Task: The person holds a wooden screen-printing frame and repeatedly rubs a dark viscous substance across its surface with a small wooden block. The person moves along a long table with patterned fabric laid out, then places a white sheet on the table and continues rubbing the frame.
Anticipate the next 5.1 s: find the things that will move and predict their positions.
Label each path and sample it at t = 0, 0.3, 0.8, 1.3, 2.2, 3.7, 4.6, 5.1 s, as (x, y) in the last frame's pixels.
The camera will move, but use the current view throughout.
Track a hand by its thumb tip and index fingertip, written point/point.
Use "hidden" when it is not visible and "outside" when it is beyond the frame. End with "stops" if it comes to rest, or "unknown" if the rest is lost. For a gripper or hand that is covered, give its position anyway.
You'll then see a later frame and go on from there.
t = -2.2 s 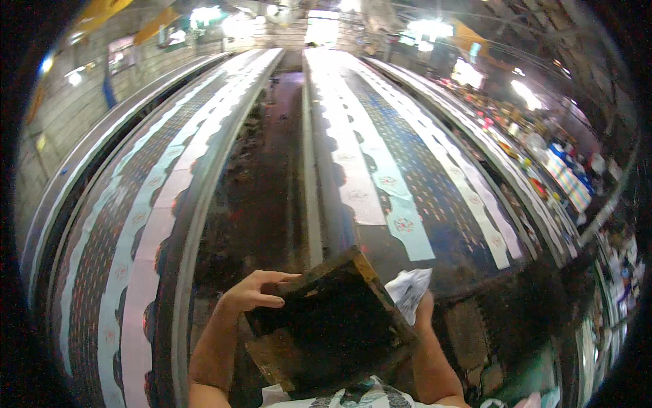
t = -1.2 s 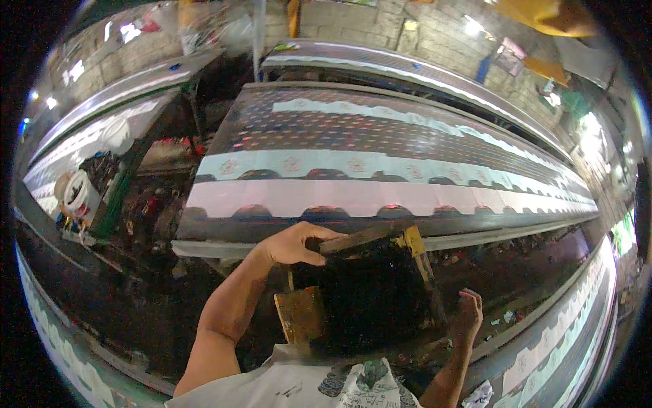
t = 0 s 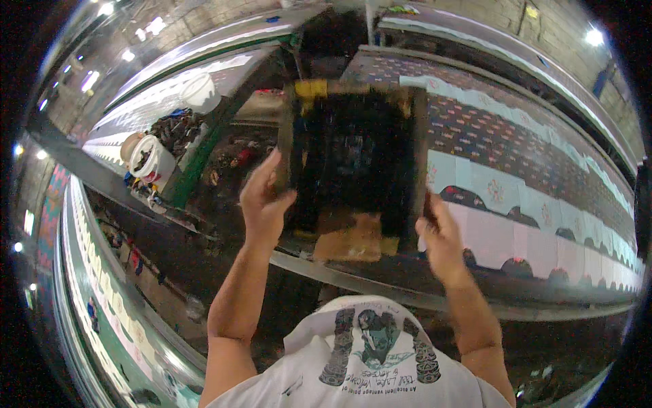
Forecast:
wooden screen-printing frame: (352, 168) (332, 132) (333, 214) (333, 209) (334, 214) (414, 231) stops
small wooden squeegee block: (348, 237) (330, 193) (324, 254) (315, 246) (337, 179) (404, 272) (419, 200) (401, 267)
left hand: (292, 197)/(279, 152) (278, 160)/(279, 129) (292, 223)/(295, 213) (299, 224)/(299, 216) (298, 226)/(297, 220) (370, 248)/(372, 241) (372, 242)/(378, 229) (373, 248)/(379, 229)
right hand: (415, 220)/(422, 186) (393, 185)/(405, 164) (372, 254)/(381, 240) (326, 263)/(316, 240) (347, 186)/(334, 176) (417, 292)/(423, 274) (432, 205)/(416, 196) (402, 283)/(395, 262)

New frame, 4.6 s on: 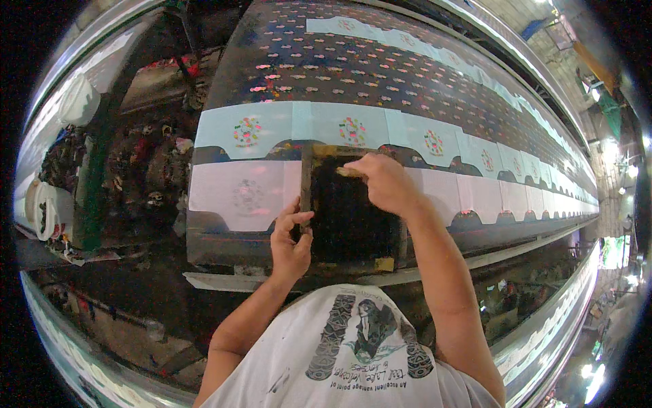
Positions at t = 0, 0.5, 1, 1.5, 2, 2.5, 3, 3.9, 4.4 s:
wooden screen-printing frame: (354, 209) (353, 209) (390, 205) (435, 207) (433, 209) (435, 209) (433, 210) (482, 209) (485, 208)
small wooden squeegee block: (352, 171) (349, 256) (390, 258) (441, 252) (449, 223) (438, 204) (439, 252) (490, 243) (495, 222)
left hand: (307, 230)/(309, 215) (310, 237)/(311, 214) (341, 238)/(349, 226) (400, 235)/(408, 225) (399, 231)/(403, 219) (400, 230)/(404, 215) (399, 237)/(406, 219) (458, 232)/(466, 220) (463, 229)/(469, 219)
right hand: (369, 176)/(347, 168) (355, 272)/(342, 252) (423, 256)/(429, 242) (445, 268)/(449, 254) (460, 225)/(445, 224) (450, 213)/(436, 201) (444, 269)/(442, 253) (492, 257)/(497, 244) (502, 223)/(493, 221)

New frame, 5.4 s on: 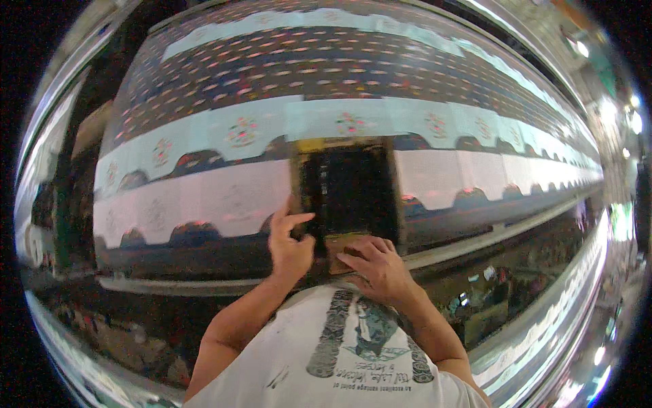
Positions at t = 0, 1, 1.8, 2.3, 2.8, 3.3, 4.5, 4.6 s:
wooden screen-printing frame: (346, 202) (429, 191) (435, 193) (435, 191) (434, 189) (442, 188) (488, 184) (488, 184)
small wooden squeegee block: (345, 253) (438, 234) (428, 186) (437, 154) (440, 224) (447, 232) (502, 197) (497, 178)
left hand: (306, 237)/(309, 217) (396, 222)/(403, 207) (398, 219)/(399, 200) (398, 217)/(398, 197) (401, 220)/(401, 199) (405, 220)/(410, 203) (467, 209)/(469, 195) (467, 208)/(468, 194)
right hand: (355, 276)/(342, 257) (447, 246)/(439, 232) (441, 179)/(428, 175) (452, 161)/(437, 157) (454, 232)/(442, 219) (471, 232)/(475, 216) (512, 199)/(500, 196) (508, 180)/(495, 178)

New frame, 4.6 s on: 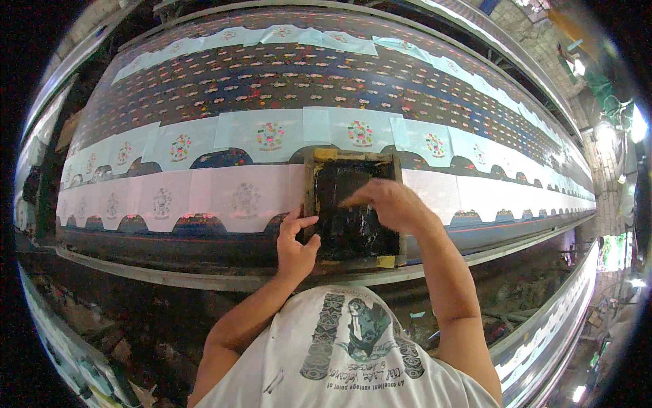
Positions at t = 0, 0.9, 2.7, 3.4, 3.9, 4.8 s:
wooden screen-printing frame: (354, 208) (352, 212) (437, 212) (434, 211) (454, 206) (479, 207)
small wooden squeegee block: (354, 200) (349, 254) (436, 174) (436, 242) (454, 245) (490, 238)
left hand: (314, 238)/(314, 220) (313, 240)/(314, 216) (403, 232)/(406, 217) (404, 233)/(407, 216) (421, 230)/(426, 220) (457, 228)/(462, 218)
right hand: (377, 204)/(351, 199) (365, 269)/(350, 252) (450, 186)/(433, 175) (449, 253)/(439, 238) (478, 245)/(481, 232) (495, 248)/(491, 235)

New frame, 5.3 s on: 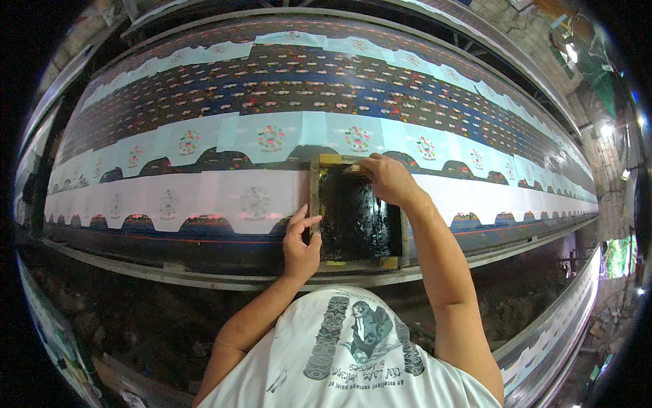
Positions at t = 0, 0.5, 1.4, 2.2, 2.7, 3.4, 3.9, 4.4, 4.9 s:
wooden screen-printing frame: (358, 212) (357, 211) (426, 211) (432, 210) (433, 212) (445, 208) (482, 210) stops
small wooden squeegee block: (360, 168) (354, 242) (428, 251) (442, 222) (435, 204) (447, 248) (483, 242) (491, 239) (488, 181)
left hand: (315, 234)/(318, 218) (321, 238)/(321, 219) (389, 234)/(396, 225) (401, 235)/(407, 224) (404, 237)/(410, 226) (410, 234)/(416, 225) (457, 230)/(462, 223) (459, 231)/(463, 222) (460, 225)/(464, 215)
right hand: (376, 181)/(360, 169) (372, 254)/(351, 235) (450, 259)/(456, 245) (458, 224)/(444, 217) (449, 213)/(436, 200) (466, 253)/(471, 237) (497, 249)/(502, 236) (496, 247)/(492, 236) (494, 190)/(487, 183)

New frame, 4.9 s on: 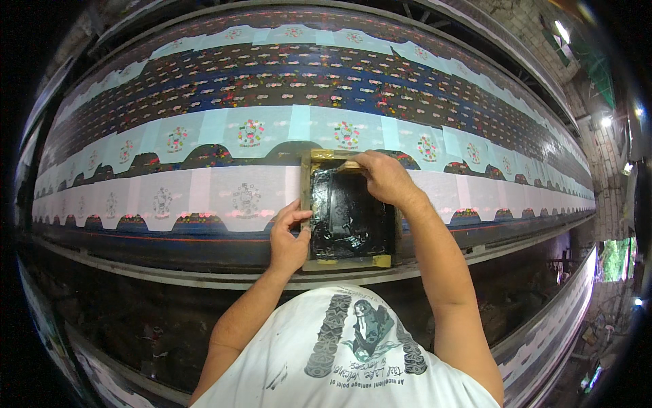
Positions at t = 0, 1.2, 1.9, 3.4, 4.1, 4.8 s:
wooden screen-printing frame: (348, 209) (400, 204) (431, 207) (434, 208) (486, 206) (484, 204)
small wooden squeegee block: (354, 164) (401, 249) (439, 245) (443, 246) (486, 238) (491, 194)
left hand: (305, 228)/(310, 214) (358, 230)/(364, 220) (400, 229)/(405, 217) (404, 232)/(410, 217) (460, 226)/(466, 216) (462, 226)/(467, 214)
right hand: (367, 177)/(353, 166) (430, 256)/(436, 240) (442, 258)/(440, 244) (454, 257)/(455, 240) (499, 245)/(501, 234) (498, 197)/(489, 195)

